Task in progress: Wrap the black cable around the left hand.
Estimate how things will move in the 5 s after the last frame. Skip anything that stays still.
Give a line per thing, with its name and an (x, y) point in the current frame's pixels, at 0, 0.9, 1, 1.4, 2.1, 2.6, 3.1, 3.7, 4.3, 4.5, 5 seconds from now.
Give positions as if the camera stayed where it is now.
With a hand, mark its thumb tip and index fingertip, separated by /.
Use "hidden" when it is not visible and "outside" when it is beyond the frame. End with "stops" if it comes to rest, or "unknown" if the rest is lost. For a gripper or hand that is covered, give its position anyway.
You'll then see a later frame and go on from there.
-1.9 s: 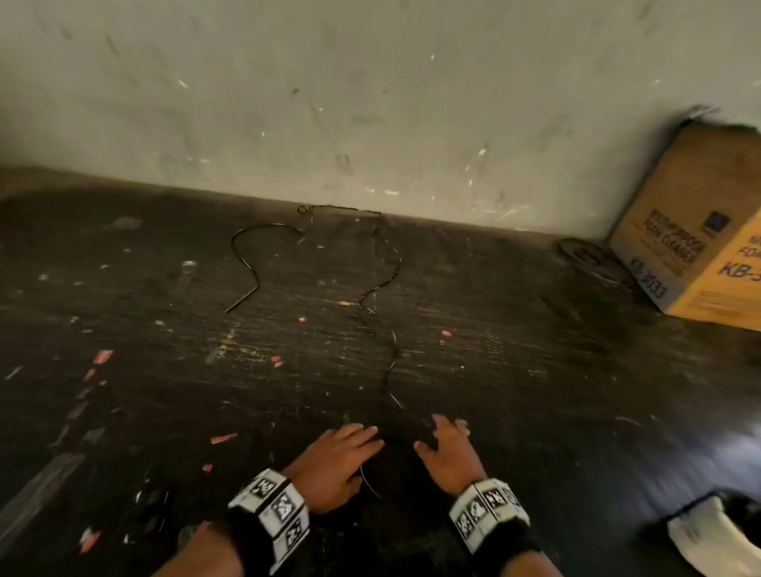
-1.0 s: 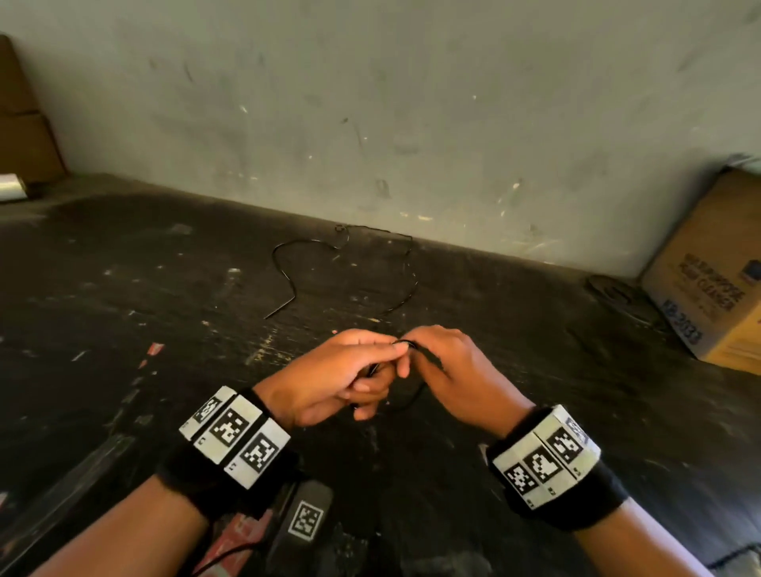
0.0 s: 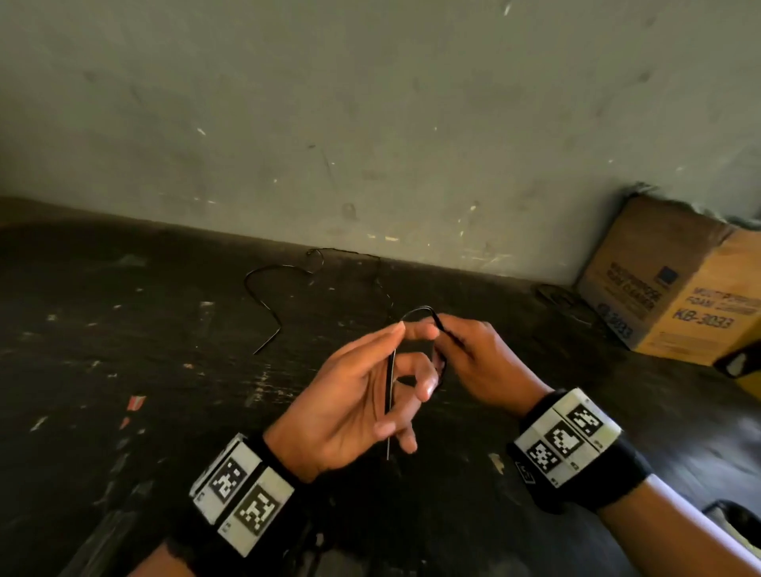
black cable: (407, 314) (387, 355) (384, 354) (386, 361) (424, 348) (400, 335) (384, 340) (406, 353) (384, 290) (396, 320) (405, 348)
left hand: (402, 326)/(445, 329) (404, 331)/(427, 289) (406, 329)/(420, 282) (411, 314)/(417, 260) (446, 348)/(481, 344) (477, 289)/(482, 243) (444, 268)/(427, 218) (473, 319)/(493, 310) (442, 221)/(423, 201) (466, 266)/(442, 227) (464, 307)/(495, 294)
right hand: (429, 331)/(414, 334) (412, 413)/(399, 409) (420, 423)/(402, 413) (441, 434)/(441, 438) (516, 274)/(523, 274) (470, 308)/(470, 326) (427, 397)/(415, 396) (510, 259)/(509, 259) (420, 371)/(415, 378) (441, 366)/(445, 382) (501, 241)/(498, 243)

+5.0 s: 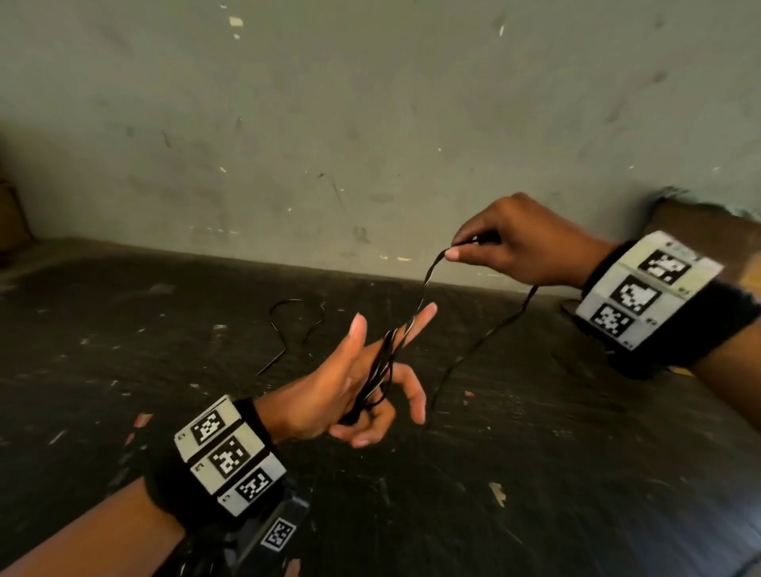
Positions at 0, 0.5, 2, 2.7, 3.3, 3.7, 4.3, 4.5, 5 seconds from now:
black cable: (383, 366) (381, 334) (372, 347) (360, 305) (354, 350) (362, 344) (348, 313) (361, 353) (368, 347)
left hand: (366, 319)/(432, 307) (357, 263)/(453, 259) (405, 303)/(393, 365) (338, 232)/(396, 219) (357, 295)/(412, 311) (350, 273)/(443, 283) (340, 251)/(366, 219) (374, 306)/(404, 290) (365, 271)/(464, 284)
right hand: (442, 253)/(446, 256) (418, 287)/(417, 303) (397, 262)/(414, 253) (379, 347)/(367, 352) (385, 318)/(397, 319) (396, 273)/(418, 283) (350, 399)/(356, 407) (385, 348)/(391, 351) (407, 272)/(448, 289)

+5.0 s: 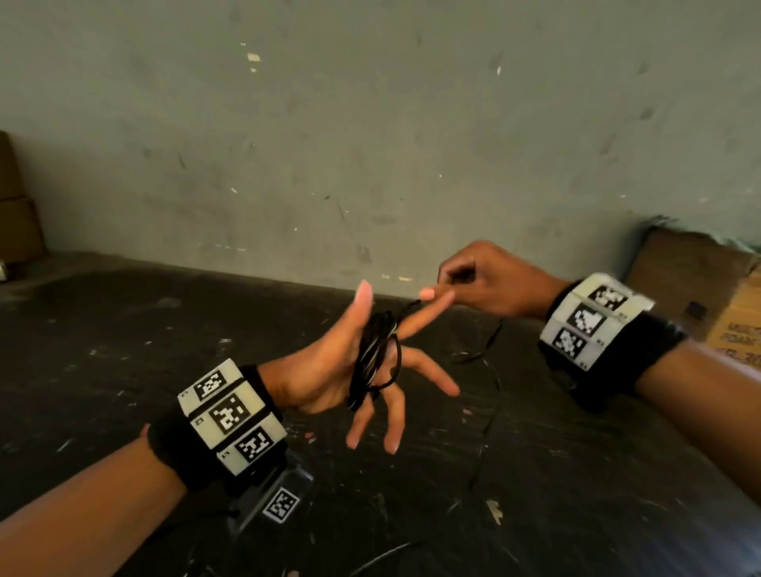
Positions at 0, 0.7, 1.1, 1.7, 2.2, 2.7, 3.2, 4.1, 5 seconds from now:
black cable: (375, 357) (381, 313) (381, 311) (394, 294) (402, 270) (380, 290) (403, 343) (376, 308) (367, 275)
left hand: (376, 289)/(460, 302) (393, 259)/(398, 234) (397, 262)/(398, 239) (419, 322)/(434, 275) (440, 224)/(458, 196) (395, 227)/(407, 219) (419, 285)/(463, 283) (389, 254)/(410, 245) (402, 255)/(383, 213)
right hand: (410, 291)/(447, 307) (395, 361)/(398, 371) (421, 271)/(413, 261) (434, 225)/(462, 209) (438, 274)/(446, 301) (398, 328)/(402, 336) (449, 239)/(476, 238) (392, 332)/(390, 340) (371, 358)/(377, 374)

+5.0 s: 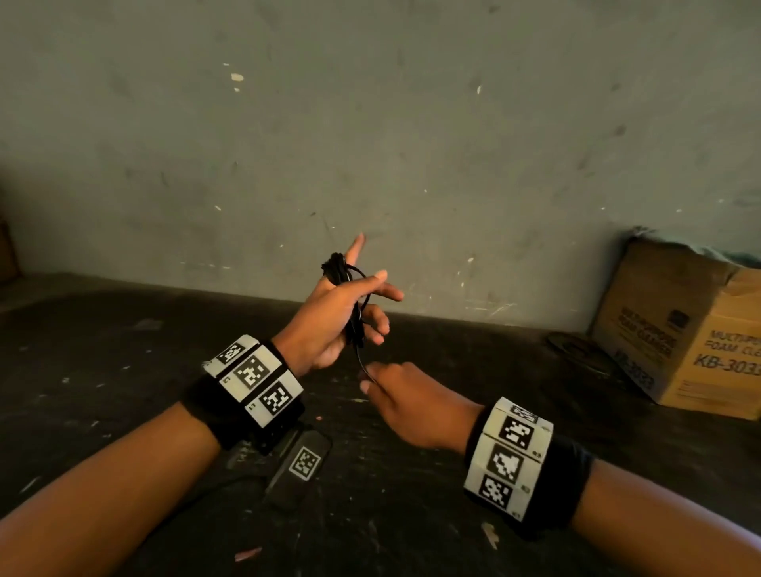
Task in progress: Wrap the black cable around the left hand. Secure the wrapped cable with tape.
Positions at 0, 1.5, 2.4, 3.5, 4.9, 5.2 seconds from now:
black cable: (351, 297) (385, 382) outside outside outside (340, 572)
strip of black tape: hidden hidden hidden (170, 570) (409, 524) (416, 517)
left hand: (386, 276)/(367, 234) (394, 318)/(374, 373) outside outside (363, 519)/(369, 544) (330, 491)/(342, 521)
right hand: (356, 384)/(363, 400) (384, 347)/(391, 342) outside outside/(166, 568) (392, 553)/(392, 540) (415, 543)/(411, 513)

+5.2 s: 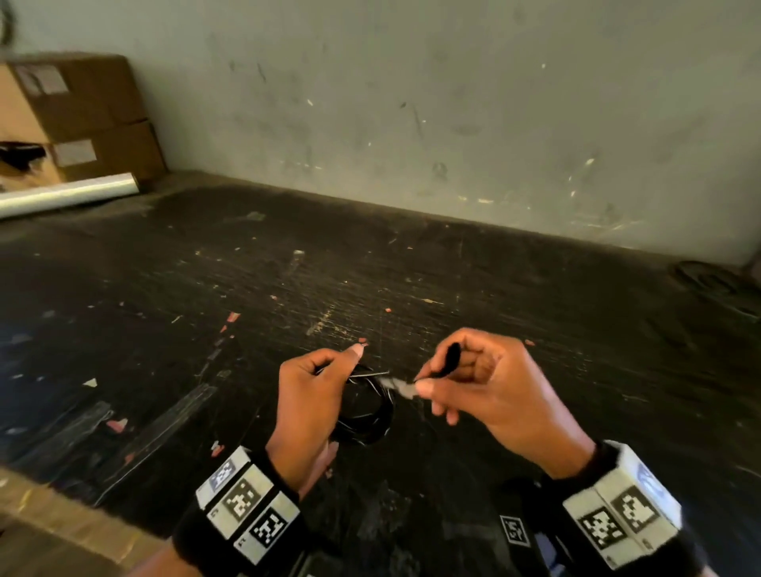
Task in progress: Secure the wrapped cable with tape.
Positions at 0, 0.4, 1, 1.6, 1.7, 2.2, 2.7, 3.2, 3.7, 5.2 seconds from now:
black cable: (363, 407) (350, 375) (337, 366) (343, 360) (347, 363) (344, 378) (338, 375) (349, 328) (347, 310) (146, 480)
strip of black tape: (430, 374) (377, 374) (341, 338) (347, 328) (351, 323) (358, 337) (364, 343) (383, 316) (388, 318) hidden
left hand: (364, 345)/(369, 369) (347, 314)/(354, 341) (337, 314)/(345, 334) (349, 311)/(361, 335) (353, 319)/(362, 342) (348, 326)/(352, 365) (367, 317)/(356, 359) (366, 316)/(368, 310) (329, 283)/(337, 284) (146, 418)/(149, 439)
right hand: (423, 392)/(428, 371) (355, 375)/(363, 372) (337, 349)/(338, 351) (345, 346)/(340, 340) (345, 343)/(345, 337) (353, 346)/(364, 343) (363, 349)/(362, 351) (389, 311)/(385, 324) (391, 319)/(386, 331) (233, 481)/(239, 473)

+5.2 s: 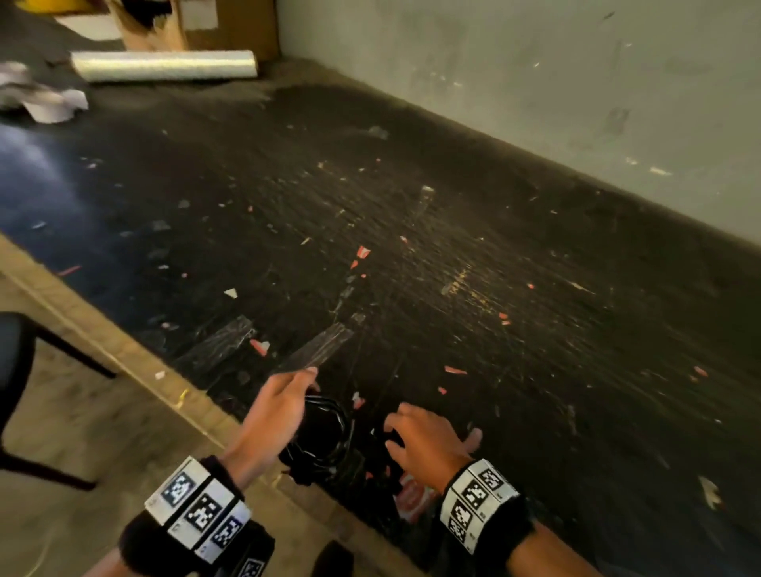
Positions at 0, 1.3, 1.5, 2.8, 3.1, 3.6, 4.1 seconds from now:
black cable: (319, 434) (613, 383) (658, 366) (740, 392) (741, 415) (752, 441) (625, 492)
strip of black tape: hidden (579, 423) (622, 410) (679, 426) (681, 439) (684, 426) (583, 466)
strip of black tape: hidden outside outside outside outside outside (667, 518)
left hand: (315, 366)/(321, 391) (638, 294)/(621, 332) (680, 269)/(663, 316) outside/(750, 348) outside/(752, 384) (699, 426)/(702, 415) (575, 466)/(583, 462)
right hand: (384, 447)/(385, 436) (750, 359)/outside outside outside outside outside (666, 516)/(667, 527)

